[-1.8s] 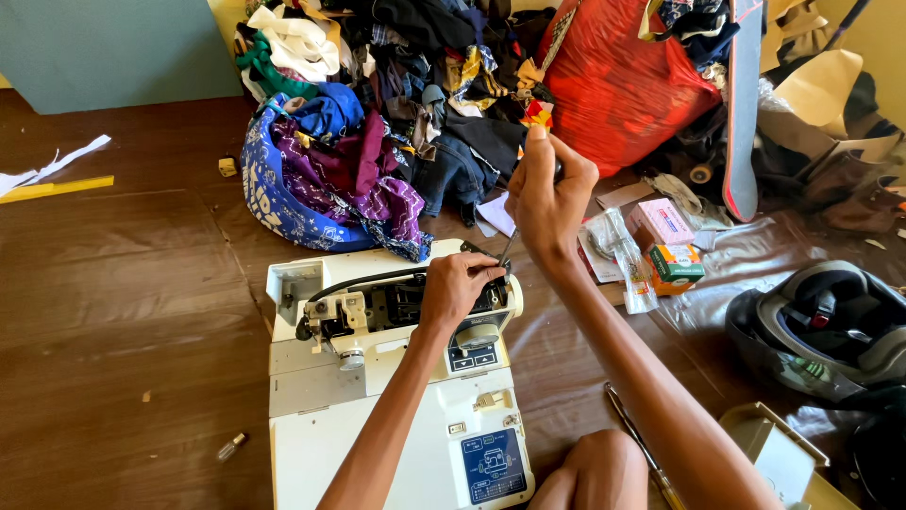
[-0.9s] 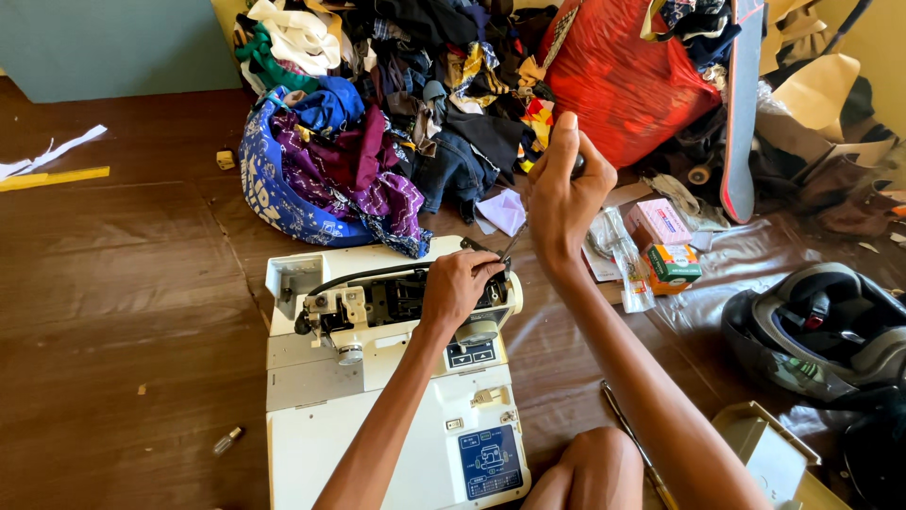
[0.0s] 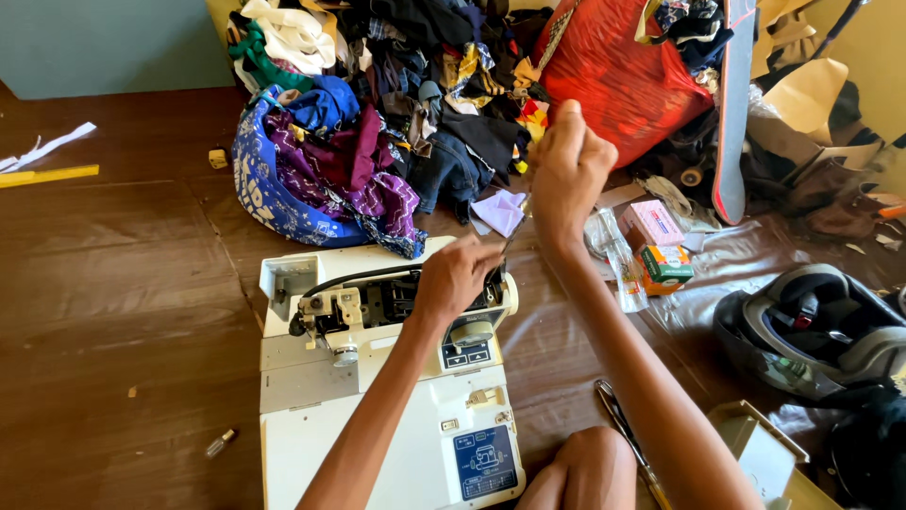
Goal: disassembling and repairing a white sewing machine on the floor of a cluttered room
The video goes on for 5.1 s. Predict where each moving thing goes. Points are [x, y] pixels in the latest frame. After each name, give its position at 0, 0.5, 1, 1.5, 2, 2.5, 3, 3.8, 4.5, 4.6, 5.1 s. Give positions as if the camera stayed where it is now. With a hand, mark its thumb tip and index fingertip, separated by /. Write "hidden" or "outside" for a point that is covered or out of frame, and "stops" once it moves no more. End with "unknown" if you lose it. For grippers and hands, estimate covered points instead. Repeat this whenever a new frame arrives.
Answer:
long screwdriver with clear green handle: [518, 224] [539, 211] [526, 193] [535, 197] [531, 200] [538, 206] [537, 204] [545, 207] [530, 208] [523, 210] [530, 214]
left hand: [494, 253]/[505, 252] [529, 210]/[554, 231] [549, 197]/[544, 168] [548, 221]/[533, 197] [534, 229]/[528, 219] [534, 236]/[523, 226] [532, 238]/[549, 221] [543, 247]/[537, 239] [520, 255]/[513, 243] [522, 254]/[509, 241] [517, 263]/[505, 243]
right hand: [577, 109]/[534, 159] [545, 117]/[558, 183] [522, 111]/[523, 109] [535, 140]/[556, 119] [531, 151]/[544, 109] [541, 167]/[547, 125] [544, 187]/[567, 97] [531, 191]/[566, 155] [527, 190]/[549, 139] [517, 201]/[535, 158] [531, 206]/[537, 187]

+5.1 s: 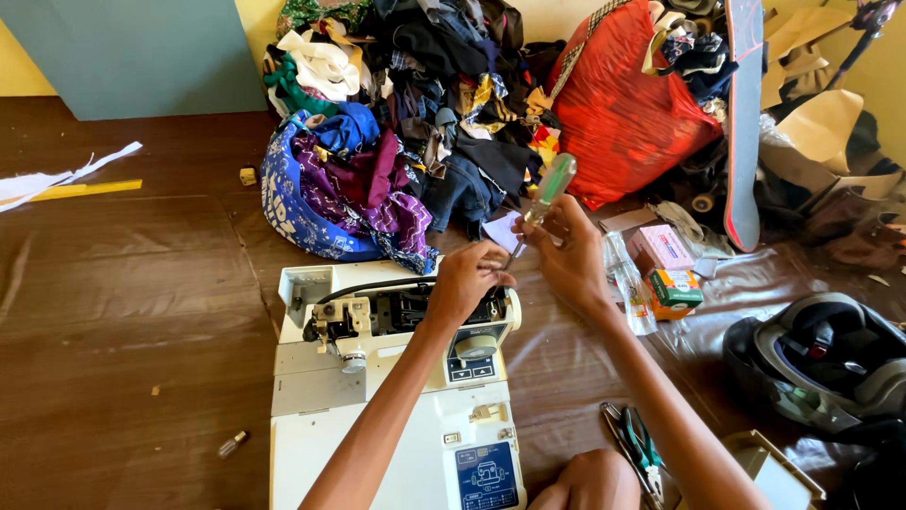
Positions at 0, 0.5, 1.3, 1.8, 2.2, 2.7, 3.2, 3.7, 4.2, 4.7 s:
long screwdriver with clear green handle: [528, 231] [578, 219] [661, 279] [750, 408] outside [786, 496] [578, 346] [495, 328] [470, 329] [466, 322]
left hand: [517, 277]/[507, 258] [493, 295]/[484, 295] [509, 308]/[506, 306] [663, 383]/[660, 388] [738, 505]/[733, 501] [664, 433]/[669, 438] [432, 318]/[434, 310] [408, 325]/[394, 325] stops
right hand: [527, 222]/[533, 205] [567, 218]/[578, 181] [626, 270]/[632, 252] [670, 399]/[677, 407] outside [747, 480]/[733, 460] [546, 318]/[545, 317] [475, 323]/[484, 321] [463, 331]/[469, 330] [465, 323]/[469, 326]

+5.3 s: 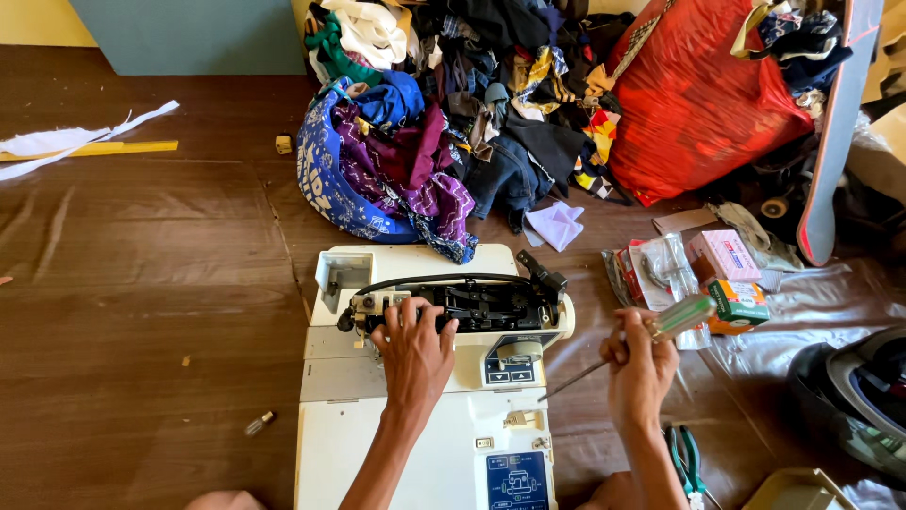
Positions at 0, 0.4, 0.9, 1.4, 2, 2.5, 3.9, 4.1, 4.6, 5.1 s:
long screwdriver with clear green handle: [628, 348] [656, 360] [618, 378] [601, 374] [585, 386] stops
left hand: [453, 323]/[440, 318] [466, 331]/[437, 314] [521, 319]/[511, 294] [524, 319]/[516, 295] [519, 320]/[510, 303] [516, 323]/[505, 313] stops
right hand: [629, 318]/[618, 322] [663, 331]/[665, 333] [620, 343]/[619, 342] [590, 345]/[597, 338] [596, 348]/[610, 341] [504, 301]/[526, 307] [518, 306]/[518, 293] [517, 301]/[525, 297] [520, 305]/[511, 298] [519, 309]/[517, 304]

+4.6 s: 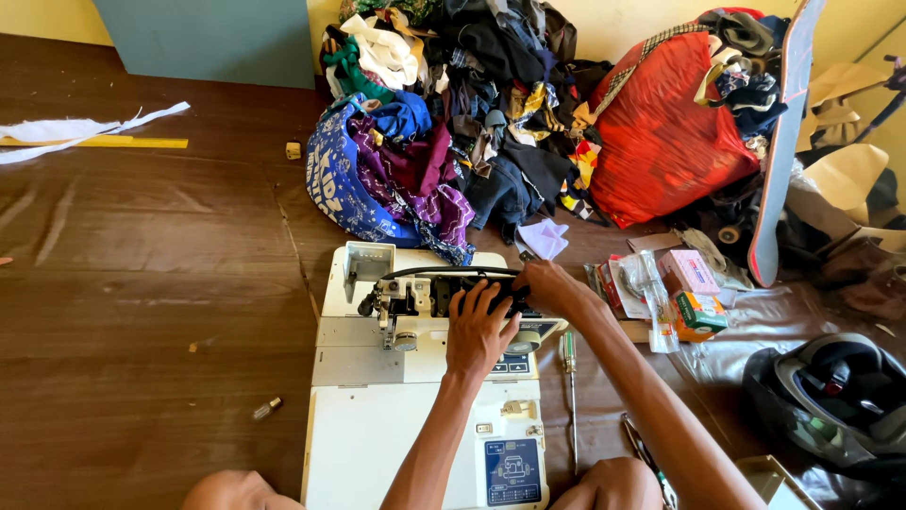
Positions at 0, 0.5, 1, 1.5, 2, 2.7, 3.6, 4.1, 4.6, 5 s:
left hand: [518, 313]/[510, 301] [519, 312]/[509, 302] [517, 313]/[509, 301] [499, 314]/[498, 302] [495, 312]/[492, 306] [495, 312]/[494, 304] [498, 313]/[495, 304] [498, 315]/[500, 298] [419, 370]/[421, 355] [395, 344]/[365, 317]

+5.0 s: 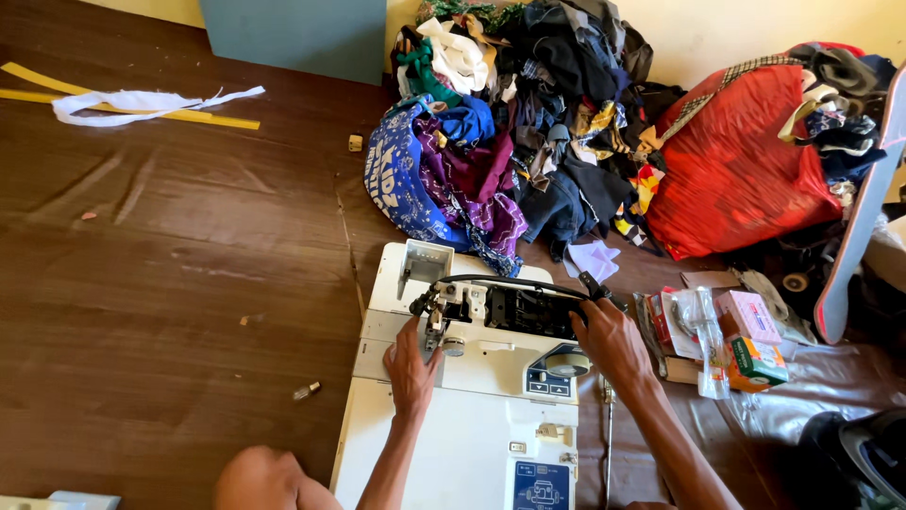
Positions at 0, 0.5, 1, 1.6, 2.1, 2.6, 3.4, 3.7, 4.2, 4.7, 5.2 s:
left hand: [441, 348]/[416, 316] [442, 346]/[425, 324] [442, 347]/[423, 317] [442, 350]/[427, 324] [440, 347]/[427, 324] [440, 349]/[424, 322] [440, 347]/[428, 325] [441, 349]/[427, 328] [442, 348]/[423, 323] [443, 349]/[428, 334] [446, 350]/[431, 340]

